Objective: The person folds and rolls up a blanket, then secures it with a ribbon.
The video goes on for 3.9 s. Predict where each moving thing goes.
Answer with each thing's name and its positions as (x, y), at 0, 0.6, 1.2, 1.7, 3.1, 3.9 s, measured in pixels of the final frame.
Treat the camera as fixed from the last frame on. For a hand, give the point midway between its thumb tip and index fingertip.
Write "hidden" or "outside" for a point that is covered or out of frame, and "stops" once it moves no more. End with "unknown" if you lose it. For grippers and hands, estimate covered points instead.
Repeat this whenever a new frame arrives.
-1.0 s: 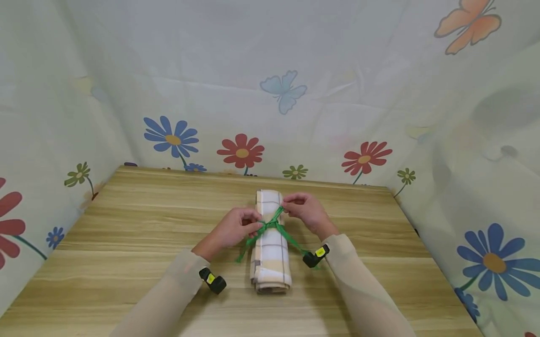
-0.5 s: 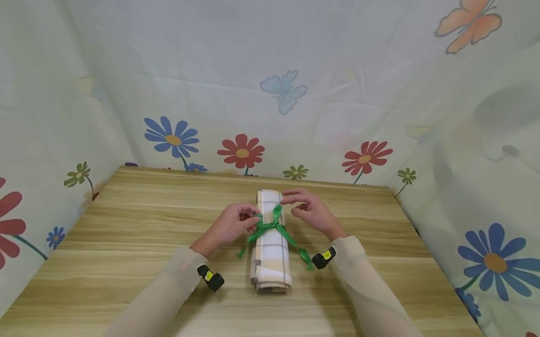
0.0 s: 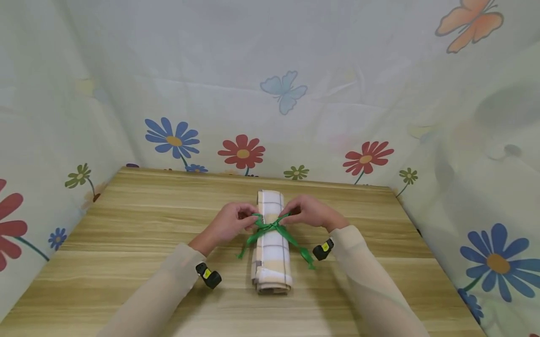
left hand: (255, 216) (245, 218) (241, 219) (249, 220) (242, 229) (261, 231)
right hand: (275, 220) (289, 219) (294, 222) (293, 222) (295, 225) (278, 221)

